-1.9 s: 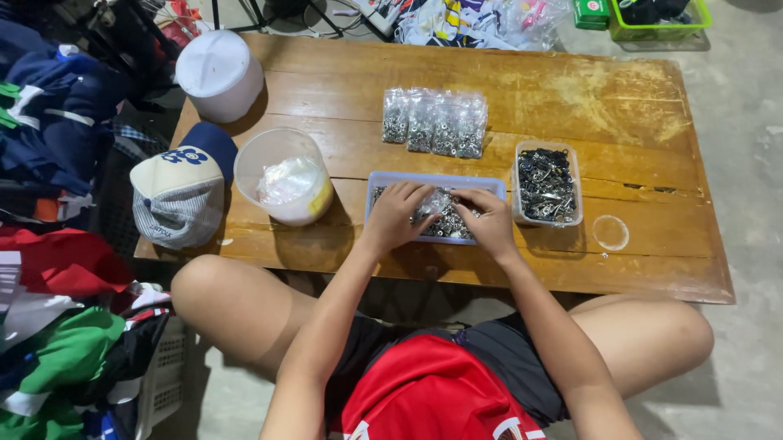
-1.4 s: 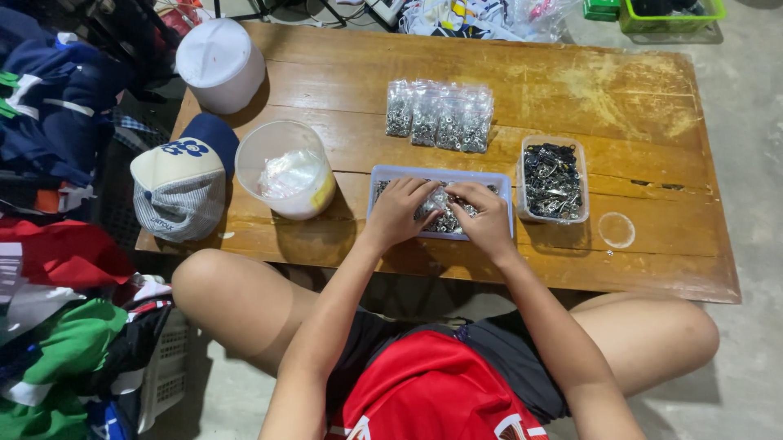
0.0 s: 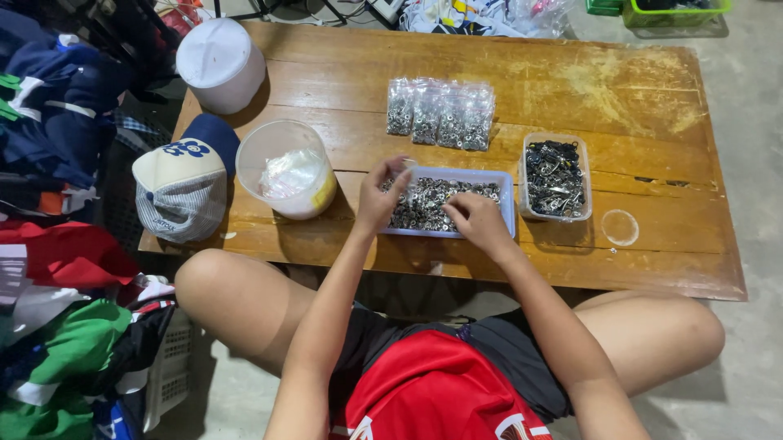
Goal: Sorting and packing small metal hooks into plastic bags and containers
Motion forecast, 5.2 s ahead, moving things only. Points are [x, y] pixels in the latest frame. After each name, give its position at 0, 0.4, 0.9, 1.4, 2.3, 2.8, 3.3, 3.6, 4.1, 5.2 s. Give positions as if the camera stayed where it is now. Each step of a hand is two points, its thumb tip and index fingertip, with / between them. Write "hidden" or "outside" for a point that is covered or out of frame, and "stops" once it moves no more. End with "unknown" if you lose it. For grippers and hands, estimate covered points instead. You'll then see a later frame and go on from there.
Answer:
small clear zip bag of metal hooks: [396, 178] [387, 182] [393, 174] [382, 178] [396, 179] [422, 199] [432, 201] [434, 202] [430, 199] [361, 182]
left hand: [417, 177]/[413, 160] [373, 167]/[385, 143] [405, 181]/[399, 162] [392, 171]/[390, 157] [410, 180]/[406, 155] [438, 205]/[432, 165] [444, 211]/[442, 175] [443, 210]/[441, 175] [444, 209]/[438, 170] [328, 162]/[330, 139]
right hand: [445, 208]/[445, 208] [443, 211]/[449, 194] [450, 213]/[446, 199] [453, 208]/[449, 198] [466, 194]/[462, 187] [476, 194]/[469, 180] [461, 202]/[451, 175] [458, 198]/[441, 182] [447, 196]/[431, 180] [380, 217]/[382, 184]

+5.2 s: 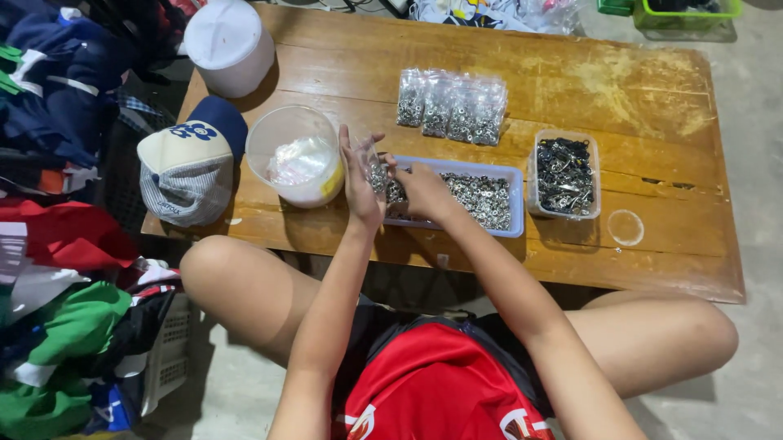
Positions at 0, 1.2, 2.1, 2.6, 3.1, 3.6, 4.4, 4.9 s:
small clear zip bag of metal hooks: [374, 171] [416, 176] [439, 189] [444, 194] [441, 198] [443, 200] [449, 202] [463, 178]
left hand: [343, 149]/[343, 126] [432, 174]/[432, 154] [458, 203]/[449, 163] [460, 209]/[458, 172] [456, 209]/[454, 179] [460, 209]/[454, 183] [440, 184]/[445, 152] [460, 196]/[455, 175]
right hand: [389, 208]/[392, 175] [485, 203]/[472, 203] [484, 194]/[479, 173] [473, 185]/[465, 177] [469, 190]/[449, 189] [461, 191]/[440, 181] [446, 210]/[448, 195] [465, 185]/[467, 176]

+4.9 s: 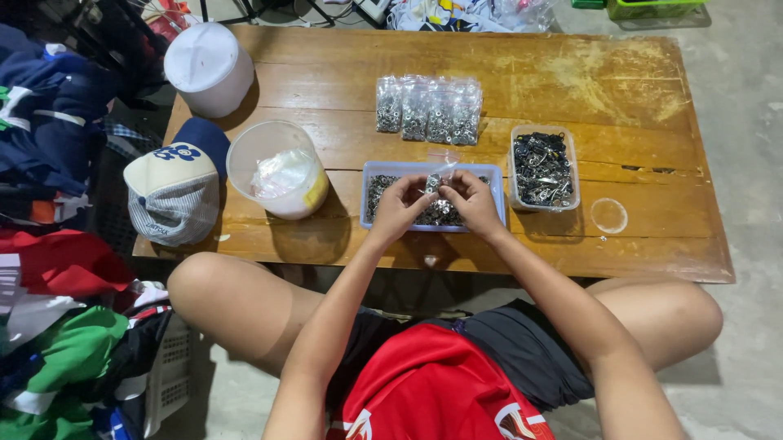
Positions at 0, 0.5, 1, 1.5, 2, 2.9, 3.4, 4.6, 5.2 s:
small clear zip bag of metal hooks: [438, 178] [435, 192] [427, 194] [423, 200] [427, 205] [405, 199] [413, 187] [425, 196] [421, 198]
left hand: [437, 197]/[430, 176] [436, 204]/[432, 183] [432, 199]/[425, 192] [414, 188]/[437, 184] [429, 209]/[436, 177] [397, 173]/[415, 166] [429, 192]/[421, 163] [435, 207]/[426, 179] [434, 204]/[425, 181]
right hand: [441, 186]/[443, 177] [433, 202]/[435, 188] [432, 208]/[429, 199] [429, 213]/[428, 212] [436, 214]/[428, 216] [426, 210]/[424, 199] [433, 198]/[427, 186] [440, 184]/[420, 178] [432, 182]/[412, 174]

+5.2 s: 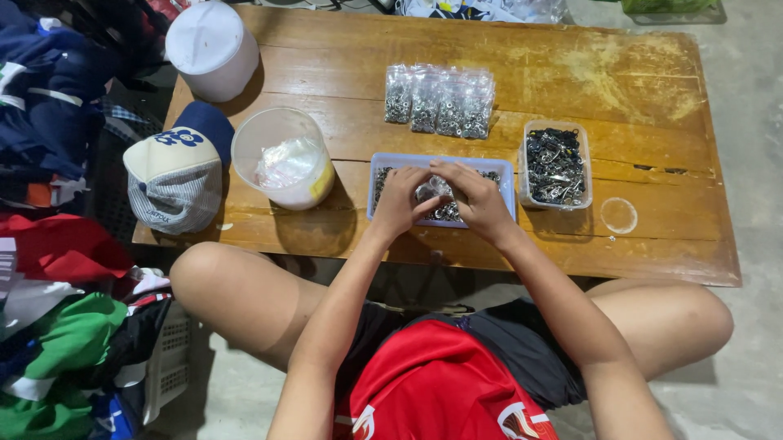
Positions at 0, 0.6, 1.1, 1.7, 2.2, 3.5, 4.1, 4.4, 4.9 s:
small clear zip bag of metal hooks: [433, 192] [428, 187] [425, 190] [434, 178] [434, 178] [433, 176] [395, 118] [387, 112] [399, 105]
left hand: [446, 199]/[437, 175] [446, 190]/[436, 172] [447, 197]/[433, 180] [445, 192]/[430, 185] [446, 192]/[437, 180] [443, 185]/[433, 191] [401, 122]/[400, 118] [387, 119]/[384, 114] [400, 114]/[397, 106]
right hand: [447, 177]/[427, 168] [451, 200]/[460, 154] [432, 204]/[432, 176] [442, 199]/[446, 166] [444, 198]/[447, 172] [447, 193]/[449, 184] [451, 186]/[449, 173] [457, 184]/[452, 174] [457, 183]/[450, 177]

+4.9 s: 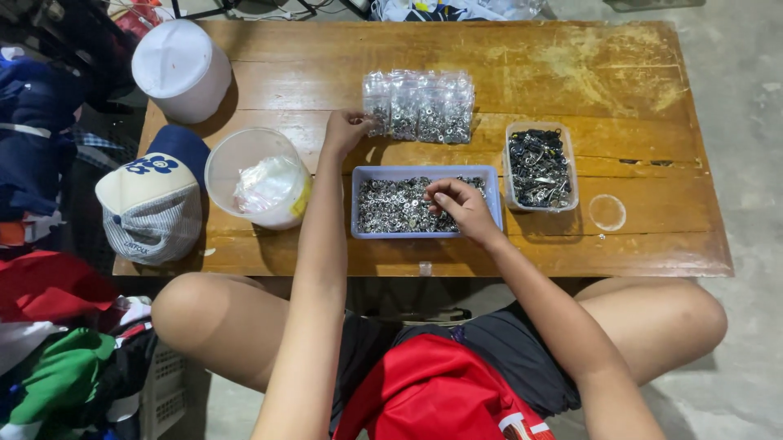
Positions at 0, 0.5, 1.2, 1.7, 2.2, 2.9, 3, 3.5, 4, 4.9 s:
left hand: [376, 123]/[373, 115] [379, 123]/[372, 115] [393, 122]/[390, 128] [410, 135]/[409, 129] [293, 158]/[289, 158] [286, 189]/[272, 170] [286, 189]/[272, 171] [287, 191]/[271, 172] [282, 187]/[265, 165] [279, 187]/[263, 164]
right hand: [437, 194]/[429, 188] [433, 196]/[426, 188] [431, 198]/[425, 188] [430, 199]/[424, 189] [427, 199]/[422, 191] [446, 143]/[449, 145] [446, 141]/[448, 143] [443, 141]/[447, 141] [428, 146]/[432, 145] [395, 149]/[399, 146]

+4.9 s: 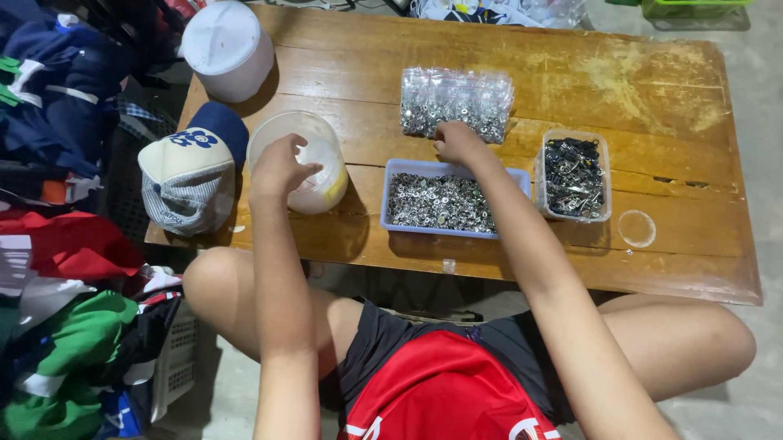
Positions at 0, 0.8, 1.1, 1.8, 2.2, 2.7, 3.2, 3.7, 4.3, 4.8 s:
small empty clear zip bag: hidden [298, 158] [296, 131] [483, 174] [478, 197] [480, 203] [474, 189] [468, 211] [473, 215] [476, 216]
left hand: [319, 171]/[305, 146] [318, 167]/[307, 165] [313, 123]/[300, 130] [459, 191]/[450, 189] [475, 214]/[472, 200] [474, 215]/[476, 211] [479, 218]/[474, 207] [482, 227]/[485, 193] [477, 219]/[483, 210] [479, 222]/[473, 229]
right hand: [433, 144]/[437, 143] [459, 191]/[456, 185] [477, 227]/[475, 217] [479, 205]/[479, 204] [476, 203]/[478, 210] [472, 206]/[485, 216] [480, 203]/[485, 196] [480, 210]/[479, 200] [483, 213]/[476, 197] [477, 213]/[472, 199]

